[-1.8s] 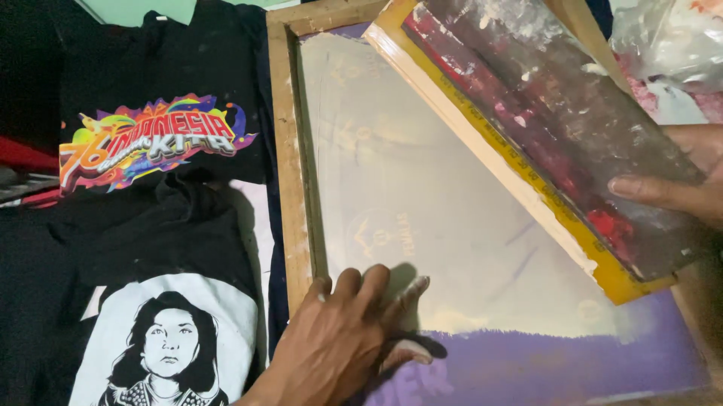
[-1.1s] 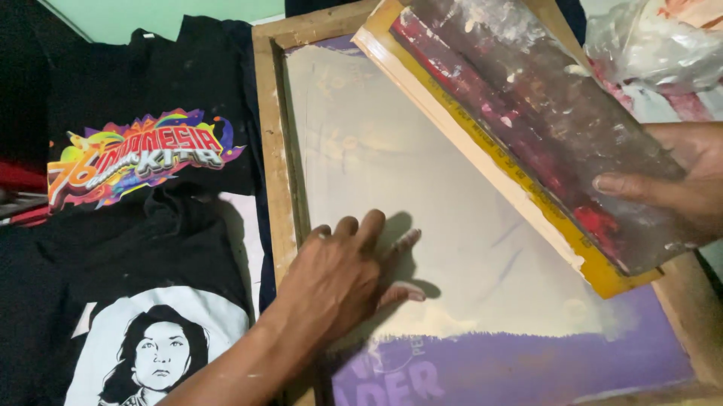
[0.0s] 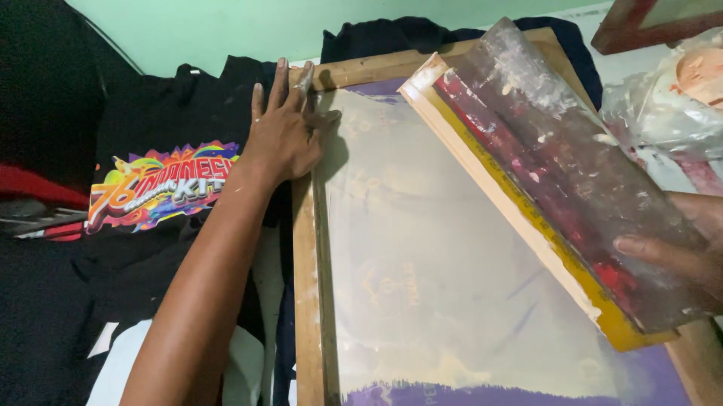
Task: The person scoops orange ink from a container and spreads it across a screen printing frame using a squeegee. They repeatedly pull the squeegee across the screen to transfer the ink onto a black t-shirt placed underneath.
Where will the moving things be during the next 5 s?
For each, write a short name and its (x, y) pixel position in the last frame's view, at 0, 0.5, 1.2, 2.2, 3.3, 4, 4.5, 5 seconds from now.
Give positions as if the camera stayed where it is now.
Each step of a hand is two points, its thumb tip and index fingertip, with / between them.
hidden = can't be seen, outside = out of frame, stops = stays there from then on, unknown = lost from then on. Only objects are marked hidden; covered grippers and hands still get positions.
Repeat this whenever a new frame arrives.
wooden squeegee with yellow blade: (558, 186) (554, 188) (544, 194) (566, 168) (447, 118) (439, 121) (439, 152) (463, 254)
left hand: (333, 121)/(337, 127) (322, 133)/(335, 132) (318, 188)/(330, 182) (428, 232)/(435, 182) (320, 128)/(316, 81) (367, 110)/(357, 89) (370, 151)/(360, 130) (355, 255)/(368, 240)
right hand: (621, 240)/(611, 219) (619, 242)/(609, 226) (609, 248)/(608, 228) (630, 233)/(626, 206) (501, 158)/(525, 123) (491, 154)/(505, 120) (501, 182)/(514, 162) (564, 277)/(549, 261)

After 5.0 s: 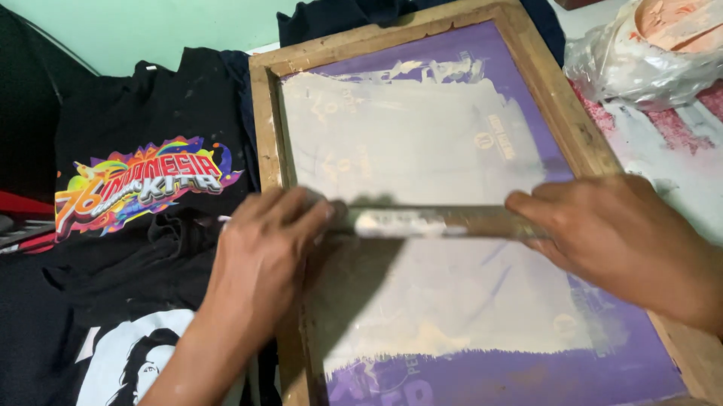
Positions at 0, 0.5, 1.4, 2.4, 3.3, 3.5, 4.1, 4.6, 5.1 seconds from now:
wooden squeegee with yellow blade: (435, 221) (462, 341) (399, 105) (465, 356) (396, 96) (399, 123) (449, 324) (443, 182) (393, 101)
left hand: (325, 231)/(336, 215) (355, 341)/(360, 341) (323, 121)/(317, 91) (345, 355)/(359, 350) (320, 97)/(317, 75) (316, 119)/(315, 115) (368, 329)/(353, 313) (333, 164)/(341, 161) (314, 100)/(319, 80)
right hand: (538, 235)/(523, 221) (603, 345)/(566, 316) (471, 130)/(483, 107) (615, 354)/(578, 341) (466, 127)/(484, 103) (483, 148)/(479, 130) (560, 371)/(555, 329) (531, 217)/(519, 188) (475, 129)/(471, 105)

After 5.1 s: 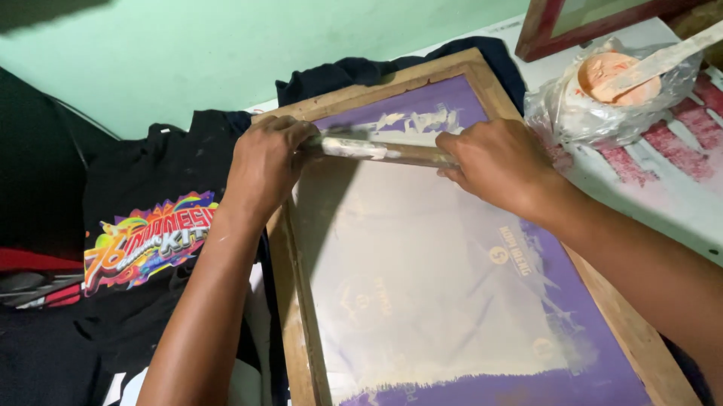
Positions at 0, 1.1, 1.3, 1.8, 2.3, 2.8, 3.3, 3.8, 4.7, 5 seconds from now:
wooden squeegee with yellow blade: (378, 151) (461, 389) (443, 288) (373, 134) (370, 152) (389, 195) (406, 235) (430, 288) (460, 269) (410, 151)
left hand: (310, 153)/(313, 137) (368, 373)/(360, 374) (339, 291)/(347, 278) (307, 135)/(305, 116) (300, 154)/(305, 134) (309, 207)/(315, 189) (323, 253)/(324, 238) (346, 312)/(335, 303) (337, 263)/(337, 269) (328, 132)/(335, 126)
right hand: (451, 171)/(446, 150) outside/(563, 371) (541, 317)/(524, 281) (444, 161)/(440, 133) (441, 171)/(434, 148) (466, 211)/(472, 195) (486, 247)/(484, 226) (512, 298)/(508, 272) (546, 294)/(535, 263) (474, 190)/(484, 165)

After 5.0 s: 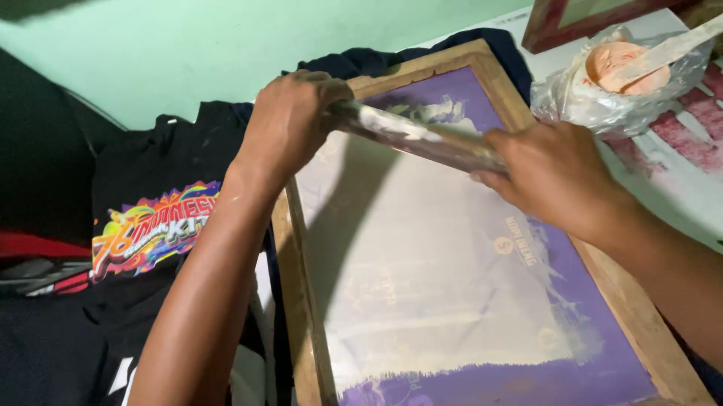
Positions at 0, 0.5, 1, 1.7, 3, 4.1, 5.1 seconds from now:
wooden squeegee with yellow blade: (416, 138) (395, 170) (422, 261) (437, 246) (430, 299) (376, 133) (422, 289)
left hand: (334, 119)/(341, 112) (327, 162)/(330, 151) (330, 267)/(340, 251) (337, 241)/(347, 234) (346, 319)/(350, 302) (308, 145)/(310, 124) (343, 320)/(346, 303)
right hand: (480, 177)/(490, 153) (479, 190)/(479, 181) (532, 280)/(506, 258) (526, 276)/(522, 250) (552, 312)/(517, 281) (452, 148)/(451, 130) (550, 310)/(517, 292)

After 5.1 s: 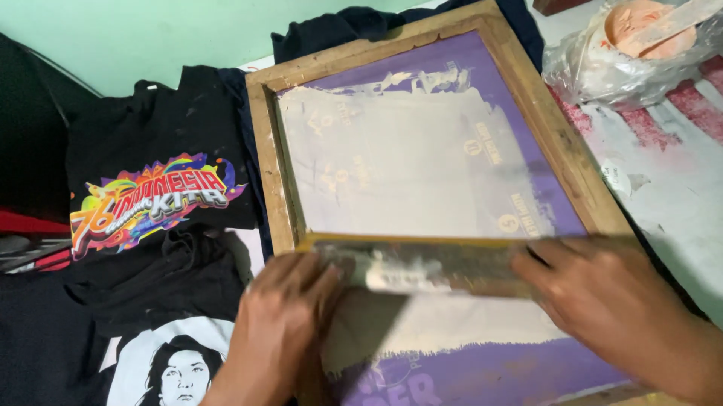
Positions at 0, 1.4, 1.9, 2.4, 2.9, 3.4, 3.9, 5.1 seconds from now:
wooden squeegee with yellow blade: (424, 266) (376, 121) (389, 175) (431, 302) (459, 320) (381, 96) (382, 156) (423, 170)
left hand: (341, 298)/(344, 280) (309, 128)/(314, 109) (315, 190)/(318, 180) (348, 318)/(348, 314) (362, 321)/(363, 306) (307, 106)/(307, 90) (312, 165)/(313, 159) (318, 169)/(335, 161)
right hand: (555, 287)/(522, 268) (448, 142)/(454, 120) (476, 191)/(473, 179) (545, 313)/(531, 301) (567, 340)/(550, 300) (450, 122)/(451, 93) (459, 174)/(459, 154) (499, 197)/(505, 172)

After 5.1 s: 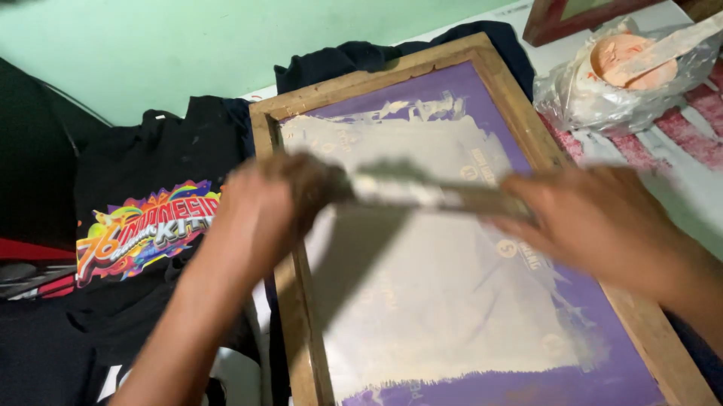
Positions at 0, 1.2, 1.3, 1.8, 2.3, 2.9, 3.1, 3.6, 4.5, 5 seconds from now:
wooden squeegee with yellow blade: (424, 196) (376, 137) (379, 146) (404, 199) (431, 273) (471, 343) (474, 267) (408, 182) (422, 191) (377, 127)
left hand: (321, 196)/(338, 188) (312, 143)/(313, 119) (312, 157)/(314, 134) (321, 217)/(332, 191) (340, 297)/(353, 273) (377, 367)/(361, 353) (351, 258)/(364, 262) (335, 175)/(341, 165) (326, 180)/(343, 168) (312, 133)/(314, 113)
right hand: (498, 221)/(503, 197) (446, 151)/(443, 127) (453, 161)/(448, 136) (471, 217)/(479, 191) (509, 292)/(517, 266) (550, 369)/(551, 325) (548, 295)/(542, 255) (490, 206)/(491, 195) (503, 219)/(500, 198) (449, 147)/(453, 124)

